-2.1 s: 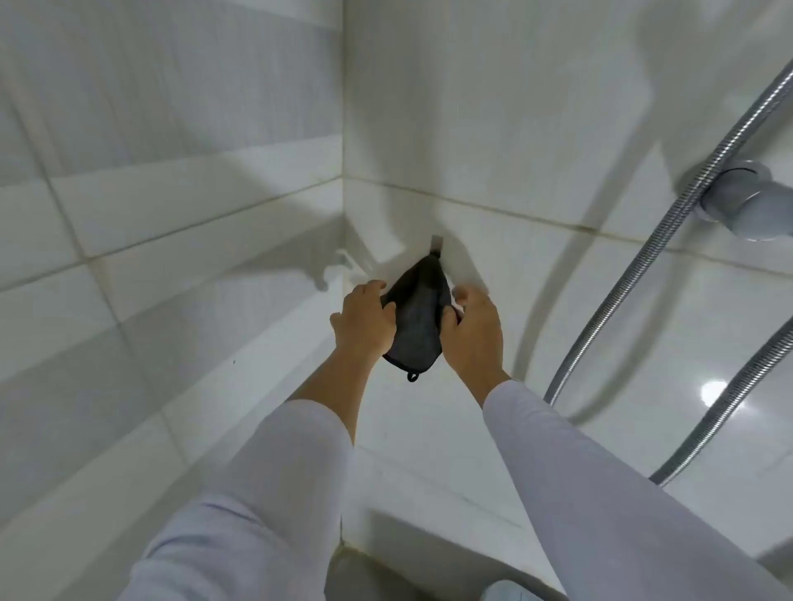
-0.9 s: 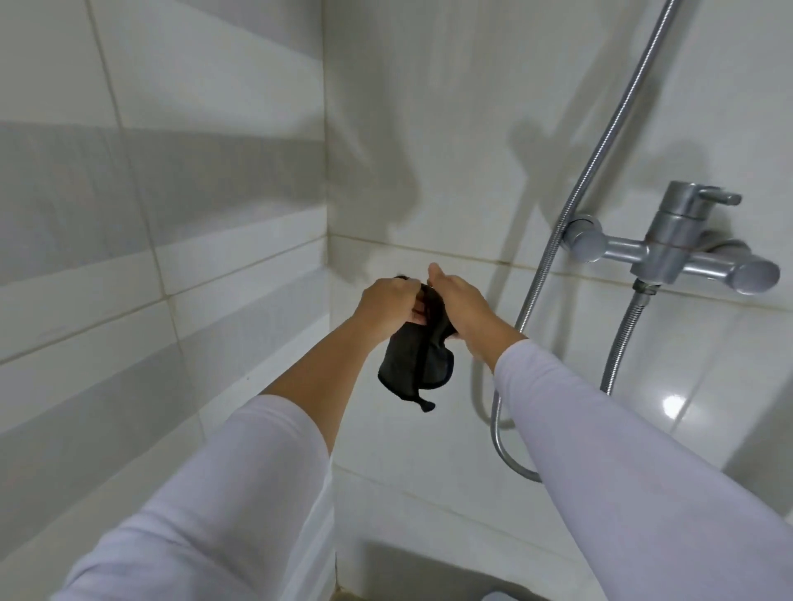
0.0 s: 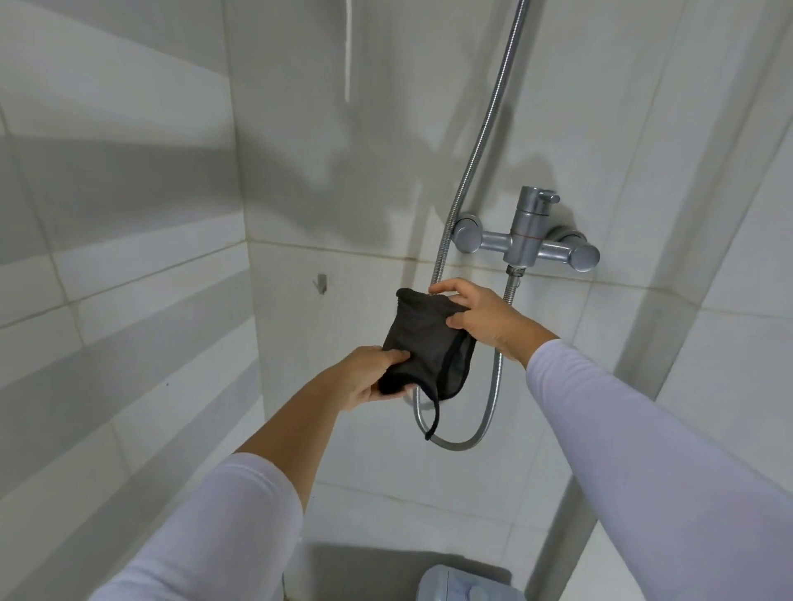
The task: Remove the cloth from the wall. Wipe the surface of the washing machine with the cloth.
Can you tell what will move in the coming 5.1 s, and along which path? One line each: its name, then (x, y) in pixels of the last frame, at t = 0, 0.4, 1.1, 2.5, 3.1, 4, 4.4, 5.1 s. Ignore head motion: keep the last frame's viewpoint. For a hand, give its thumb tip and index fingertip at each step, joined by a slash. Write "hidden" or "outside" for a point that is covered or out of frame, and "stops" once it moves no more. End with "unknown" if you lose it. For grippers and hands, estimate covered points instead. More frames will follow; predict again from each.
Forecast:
dark cloth: (426, 343) (418, 357) (519, 429) outside outside outside outside outside
left hand: (409, 354)/(412, 362) (407, 326)/(418, 336) (491, 415)/(495, 408) (467, 600)/(459, 566) outside outside/(462, 575) stops
right hand: (455, 325)/(428, 293) (429, 346)/(410, 325) (517, 417)/(516, 409) outside/(526, 594) outside outside/(520, 586) outside outside/(514, 589)

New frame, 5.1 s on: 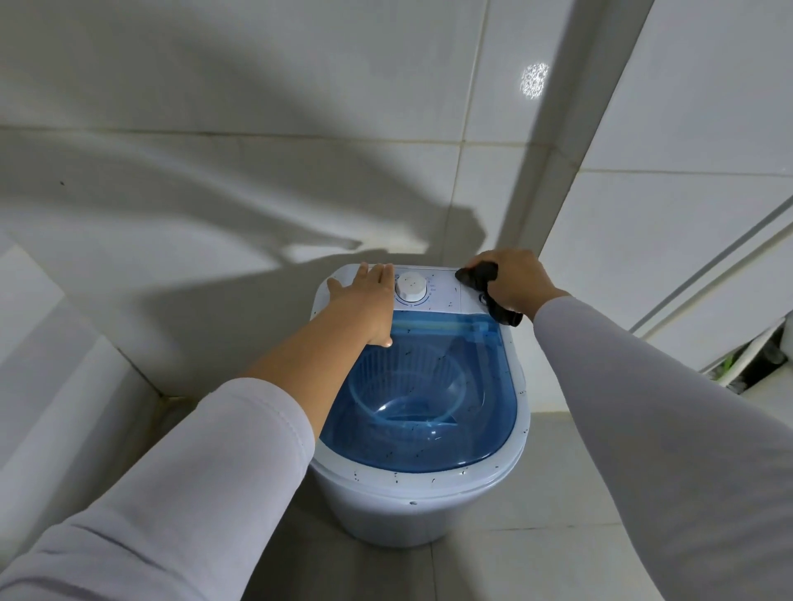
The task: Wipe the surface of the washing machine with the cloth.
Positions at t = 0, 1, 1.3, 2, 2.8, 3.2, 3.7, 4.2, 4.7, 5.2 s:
dark cloth: (486, 286) (512, 333) (518, 352) (534, 405) (528, 476) (506, 494) (463, 508) (430, 505) (398, 496) (397, 500)
left hand: (386, 341)/(385, 262) (387, 340)/(372, 248) (380, 350)/(354, 260) (373, 382)/(357, 289) (373, 383)/(341, 296) (373, 385)/(343, 296) (374, 386)/(343, 297) (374, 384)/(343, 295) (374, 383)/(343, 295) (376, 382)/(336, 295)
right hand: (502, 273)/(469, 265) (524, 326)/(506, 321) (518, 338)/(509, 337) (515, 375)/(515, 386) (519, 453)/(518, 449) (505, 478)/(499, 460) (455, 488)/(456, 467) (415, 485)/(416, 461) (385, 478)/(387, 442) (382, 481)/(368, 460)

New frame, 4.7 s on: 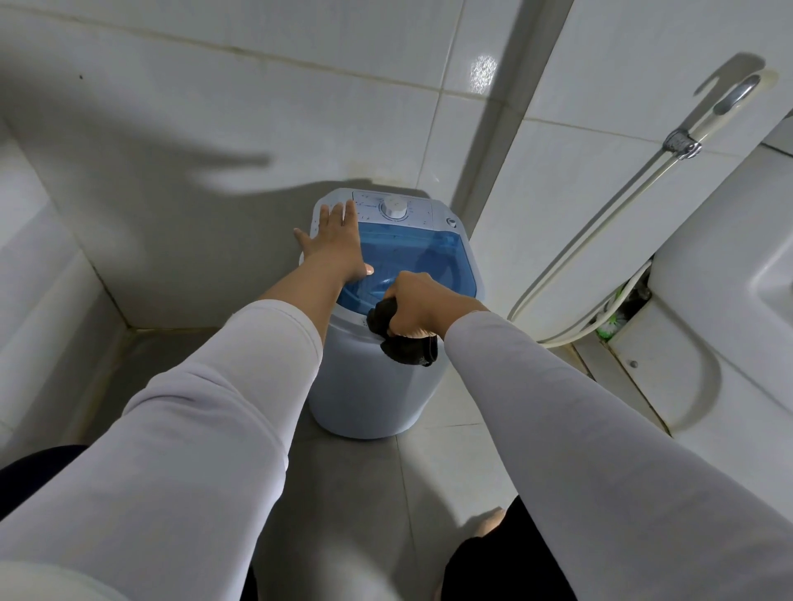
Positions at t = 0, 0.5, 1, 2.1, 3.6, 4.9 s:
dark cloth: (396, 337) (397, 337) (440, 258) (342, 296) (327, 243) (341, 197)
left hand: (371, 270)/(347, 200) (373, 268)/(342, 199) (372, 284)/(291, 241) (378, 313)/(281, 289) (330, 270)/(249, 228) (329, 279)/(261, 228)
right hand: (388, 320)/(386, 303) (388, 319)/(372, 314) (442, 251)/(404, 249) (360, 296)/(331, 316) (328, 234)/(298, 246) (348, 184)/(317, 185)

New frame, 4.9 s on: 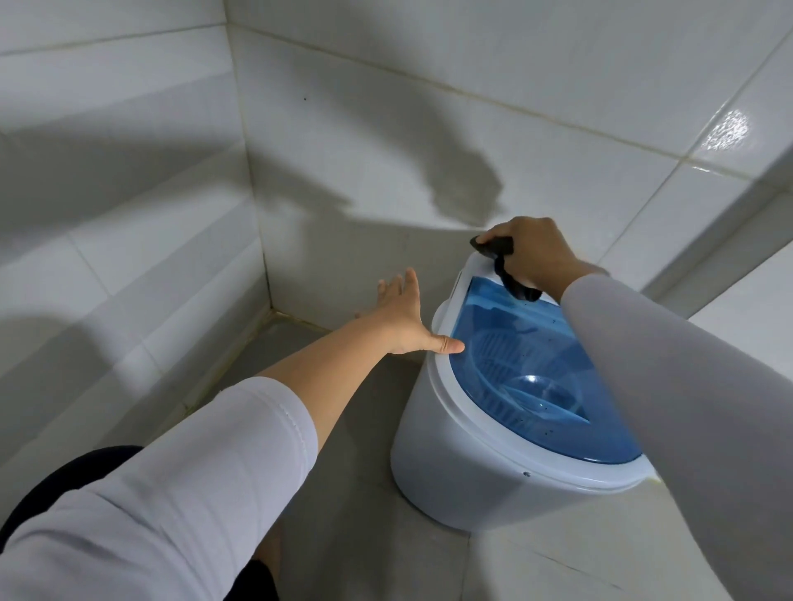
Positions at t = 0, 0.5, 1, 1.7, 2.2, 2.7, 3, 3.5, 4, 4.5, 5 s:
dark cloth: (503, 258) (492, 284) (491, 255) (566, 234) (538, 264) (537, 279) (540, 281) (539, 278) (592, 252) (583, 274) (602, 303)
left hand: (459, 348)/(407, 268) (473, 313)/(424, 247) (474, 316)/(432, 244) (475, 295)/(436, 229) (473, 301)/(442, 233) (474, 301)/(438, 232) (474, 301)/(437, 232) (475, 299)/(441, 228) (519, 278)/(481, 223) (521, 286)/(489, 224) (521, 287)/(483, 226)
right hand: (517, 247)/(480, 237) (502, 277)/(468, 266) (507, 246)/(477, 243) (575, 221)/(540, 211) (543, 249)/(533, 243) (548, 274)/(511, 267) (549, 276)/(518, 282) (542, 284)/(532, 286) (609, 242)/(569, 240) (596, 262)/(559, 258) (617, 290)/(585, 278)

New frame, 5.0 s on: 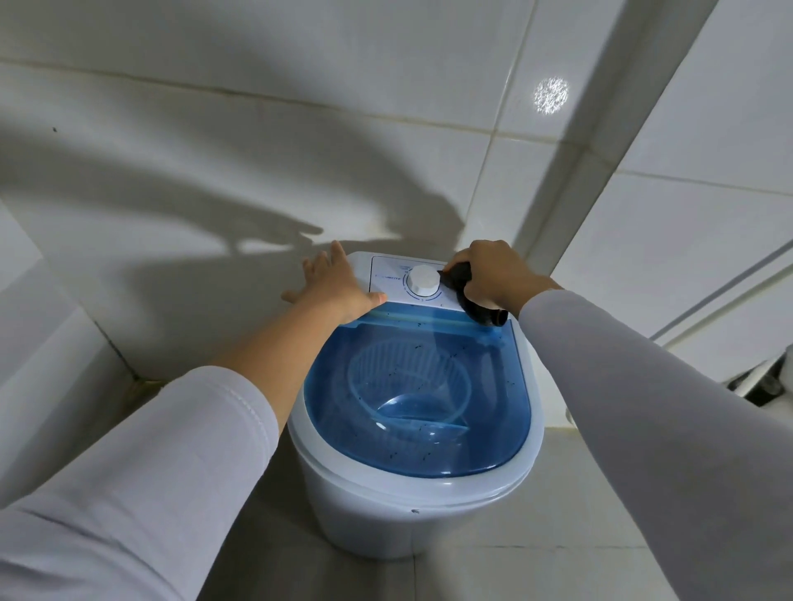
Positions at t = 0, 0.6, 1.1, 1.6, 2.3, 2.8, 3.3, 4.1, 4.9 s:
dark cloth: (465, 291) (463, 317) (455, 277) (438, 289) (440, 266) (342, 292) (336, 304) (363, 310) (402, 316)
left hand: (384, 295)/(330, 238) (384, 296)/(330, 242) (384, 294)/(330, 241) (383, 295)/(328, 244) (372, 301)/(310, 252) (335, 368)/(279, 294) (334, 368)/(278, 294) (332, 365)/(272, 297) (331, 366)/(268, 294)
right hand: (473, 275)/(444, 269) (468, 306)/(433, 299) (459, 261)/(434, 254) (448, 270)/(408, 267) (445, 251)/(417, 244) (353, 273)/(317, 281) (309, 317)/(316, 309) (358, 316)/(346, 308) (399, 320)/(385, 316)

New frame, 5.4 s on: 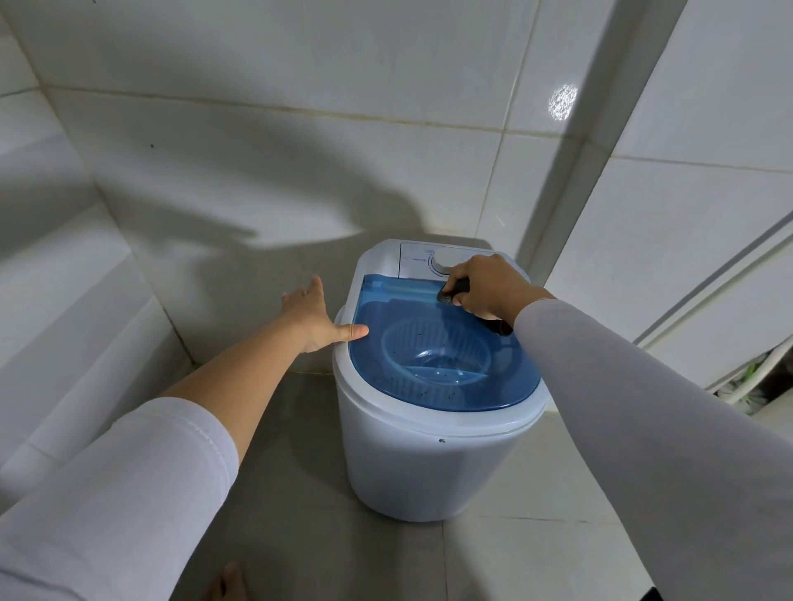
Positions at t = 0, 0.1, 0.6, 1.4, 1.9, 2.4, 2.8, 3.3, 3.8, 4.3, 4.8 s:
dark cloth: (462, 290) (474, 292) (530, 314) (381, 290) (391, 300) (427, 304) (465, 307) (532, 331) (553, 328) (394, 313) (388, 328)
left hand: (367, 329)/(312, 273) (367, 329)/(312, 274) (367, 329)/(312, 273) (369, 329)/(311, 274) (367, 327)/(310, 276) (367, 328)/(309, 275) (365, 328)/(306, 274) (363, 328)/(302, 275) (365, 326)/(305, 273) (375, 359)/(320, 284) (373, 364)/(315, 294)
right hand: (458, 291)/(445, 286) (468, 293)/(456, 289) (522, 305)/(506, 301) (369, 287)/(354, 283) (384, 302)/(372, 300) (423, 306)/(406, 303) (458, 310)/(443, 306) (515, 329)/(506, 323) (533, 320)/(522, 315) (375, 303)/(361, 299) (382, 325)/(364, 324)

